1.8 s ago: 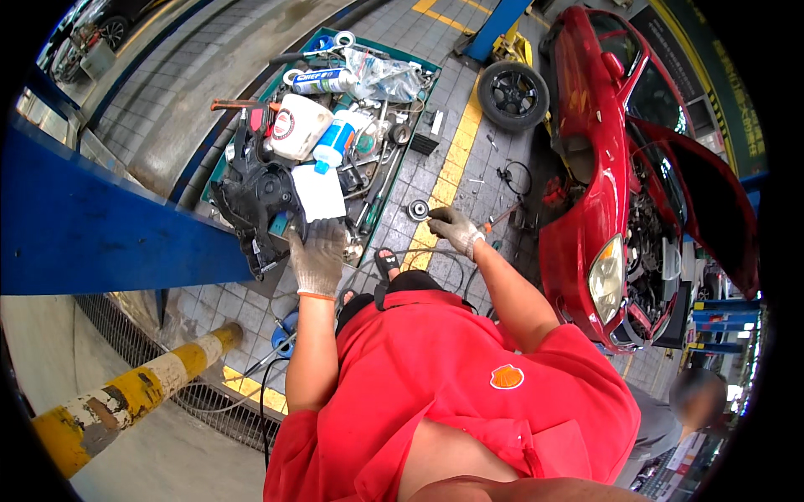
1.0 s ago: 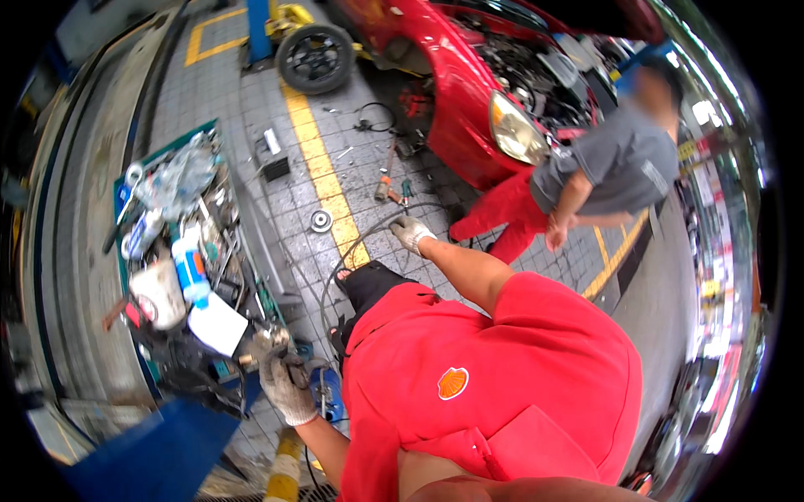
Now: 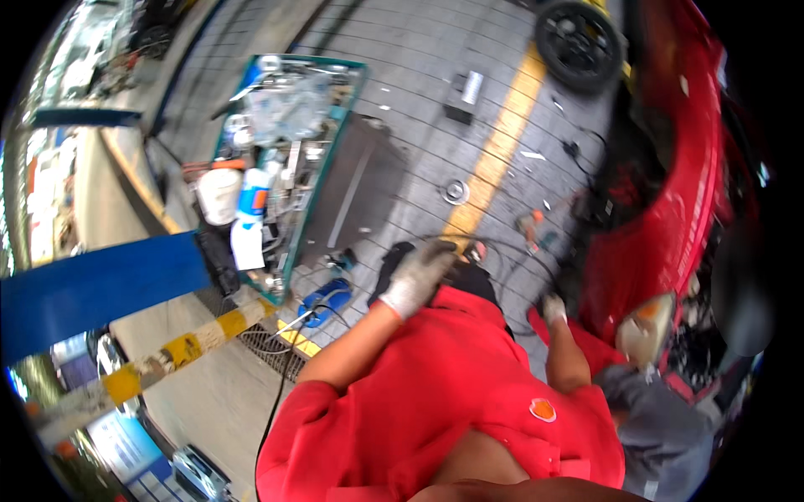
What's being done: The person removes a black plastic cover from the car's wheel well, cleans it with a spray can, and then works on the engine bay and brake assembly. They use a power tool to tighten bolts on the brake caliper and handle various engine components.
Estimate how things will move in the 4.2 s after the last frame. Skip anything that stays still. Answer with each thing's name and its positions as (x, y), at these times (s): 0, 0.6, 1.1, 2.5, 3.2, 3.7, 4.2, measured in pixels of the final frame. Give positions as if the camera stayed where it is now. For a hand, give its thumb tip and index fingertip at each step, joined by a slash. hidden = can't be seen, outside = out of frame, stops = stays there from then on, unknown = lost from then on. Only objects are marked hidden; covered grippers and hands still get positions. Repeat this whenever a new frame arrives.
black headlamp flashlight: (572, 149) (572, 149) (572, 149) (565, 147) (629, 119) (699, 284) (715, 295)
left hand: (448, 256)/(453, 250) (447, 193)/(455, 187) (452, 126)/(460, 127) (537, 120)/(533, 126) (628, 105)/(626, 115) (708, 192)/(713, 200) (710, 228)/(715, 241)
right hand: (536, 302)/(535, 301) (525, 307)/(523, 312) (529, 290)/(529, 296) (567, 141)/(575, 156) (629, 106)/(645, 127) (707, 263)/(708, 286) (717, 288)/(724, 300)

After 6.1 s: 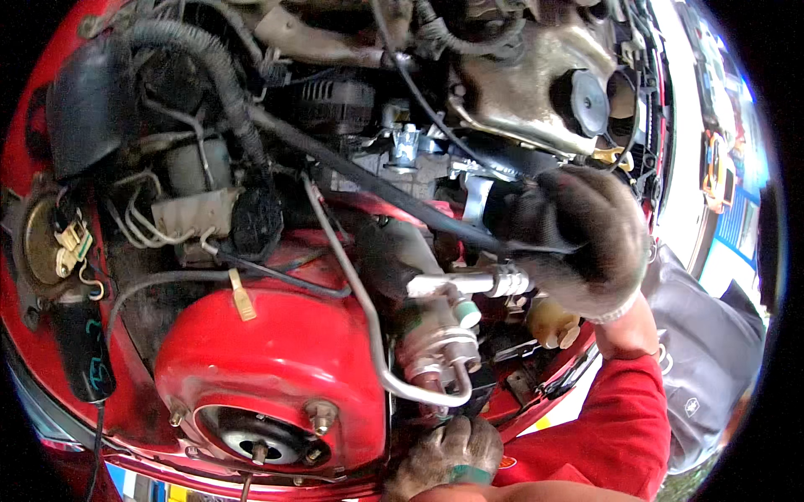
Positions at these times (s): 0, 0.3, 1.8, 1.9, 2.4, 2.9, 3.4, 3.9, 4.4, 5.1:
black headlamp flashlight: (530, 220) (539, 229) (534, 260) (519, 251) (569, 226) (556, 251) (643, 438) (434, 454) (400, 380) (416, 289)
right hand: (526, 235)/(548, 177) (538, 258)/(548, 201) (532, 286)/(547, 242) (512, 277)/(532, 224) (560, 239)/(594, 194) (535, 273)/(618, 218) (621, 437)/(645, 428) (432, 459)/(441, 443) (399, 383)/(406, 372) (403, 294)/(426, 284)

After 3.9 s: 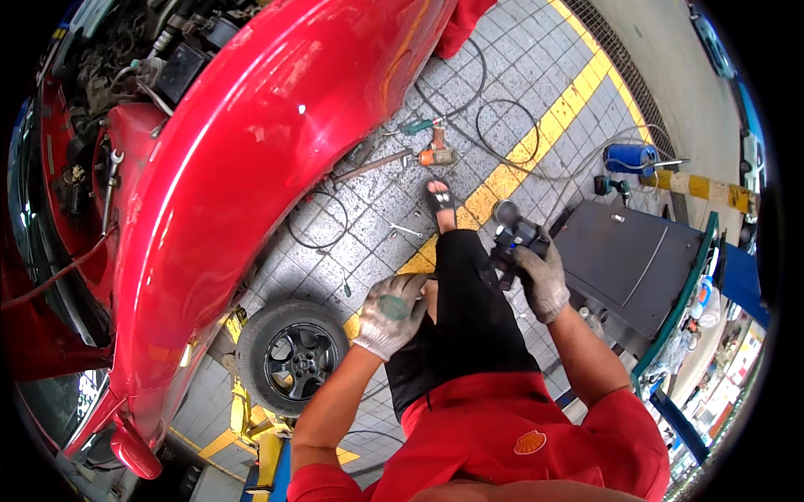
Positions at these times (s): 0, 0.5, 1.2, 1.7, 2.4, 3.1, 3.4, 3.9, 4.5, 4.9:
black headlamp flashlight: (518, 243) (433, 209) (346, 121) (331, 118) (321, 113) (329, 102) (325, 106) (319, 112) stops
left hand: (427, 302)/(423, 278) (305, 223)/(280, 219) (289, 170)/(269, 164) (296, 171)/(279, 162) (294, 166)/(280, 158) (293, 164)/(273, 163) stops
right hand: (516, 249)/(517, 222) (426, 208)/(438, 200) (341, 134)/(347, 110) (330, 129)/(332, 109) (321, 122)/(329, 99) (329, 105)/(337, 86) (325, 106)/(331, 90) (319, 117)/(322, 97) stops

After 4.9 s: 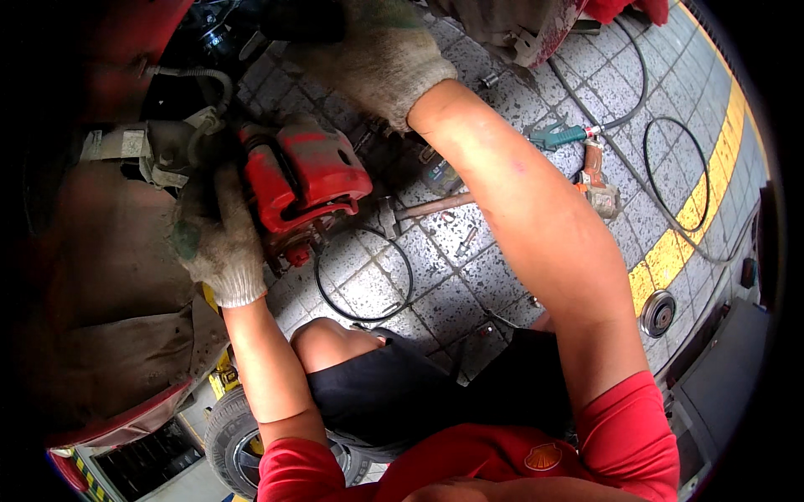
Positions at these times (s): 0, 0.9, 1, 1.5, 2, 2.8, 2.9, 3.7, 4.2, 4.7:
black headlamp flashlight: (299, 20) (326, 16) (325, 15) (318, 10) (312, 6) (292, 27) (289, 32) outside outside (292, 6)
left hand: (222, 166)/(215, 162) (224, 164)/(217, 160) (222, 164)/(218, 156) (221, 163)/(209, 164) (221, 153)/(212, 163) (220, 158)/(211, 153) (220, 159)/(213, 156) (222, 162)/(211, 166) (234, 176)/(207, 162) (223, 187)/(196, 181)
right hand: (303, 42)/outside (316, 11)/outside (316, 16)/outside (315, 21)/outside (313, 18)/outside (300, 30)/outside (296, 34)/outside (307, 11)/outside (286, 24)/outside (278, 35)/outside

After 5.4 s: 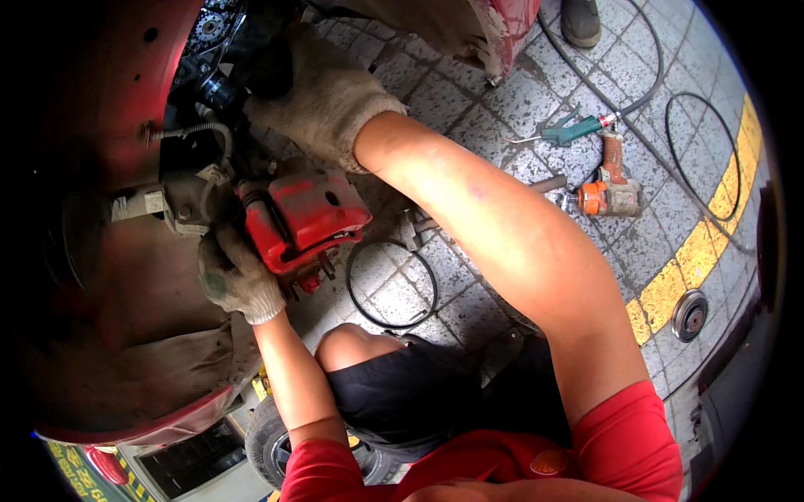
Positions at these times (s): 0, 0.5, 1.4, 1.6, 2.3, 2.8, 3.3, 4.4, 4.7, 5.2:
black headlamp flashlight: (266, 65) (267, 66) (258, 64) (260, 65) (318, 75) (316, 75) hidden (221, 223) (232, 196) (186, 246)
small metal bolt: (482, 251) (482, 251) (482, 251) (482, 251) (482, 251) (482, 251) (482, 251) (482, 251) (471, 222) (447, 166)
left hand: (225, 222)/(225, 220) (239, 227)/(225, 219) (231, 224)/(223, 219) (230, 224)/(223, 218) (225, 223)/(219, 216) (237, 224)/(220, 211) (284, 152)/(219, 121) (234, 219)/(231, 193) (252, 204)/(197, 166) (168, 265)/(162, 212)
right hand: (258, 107)/(283, 54) (253, 99)/(296, 27) (247, 84)/(283, 16) (250, 86)/(278, 1) (312, 99)/(321, 50) (305, 105)/(327, 77) (273, 143)/(283, 116) (354, 170)/(360, 176) (476, 269)/(481, 259) (491, 265)/(501, 257)

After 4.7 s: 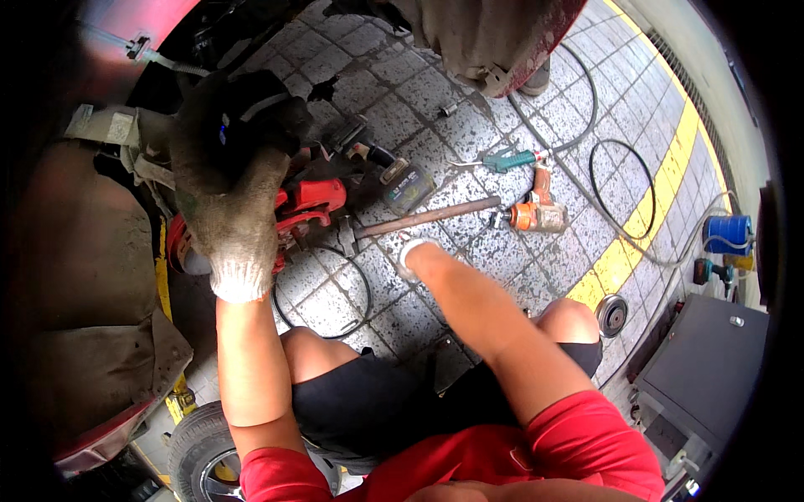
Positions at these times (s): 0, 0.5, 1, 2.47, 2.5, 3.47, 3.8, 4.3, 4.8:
black headlamp flashlight: (251, 119) (165, 169) hidden hidden hidden (197, 140) (498, 317) hidden hidden
small metal bolt: (418, 226) (410, 167) (397, 95) (479, 269) (476, 265) (465, 247) hidden hidden hidden
left hand: (275, 132)/(222, 76) (136, 185)/(149, 117) unknown
right hand: (410, 277)/(412, 270) (428, 272)/(435, 266) (395, 101)/(398, 109) (485, 274)/(485, 265) (484, 271)/(482, 260) (574, 303)/(573, 300) (619, 338)/(606, 336) (706, 362)/(696, 361) unknown

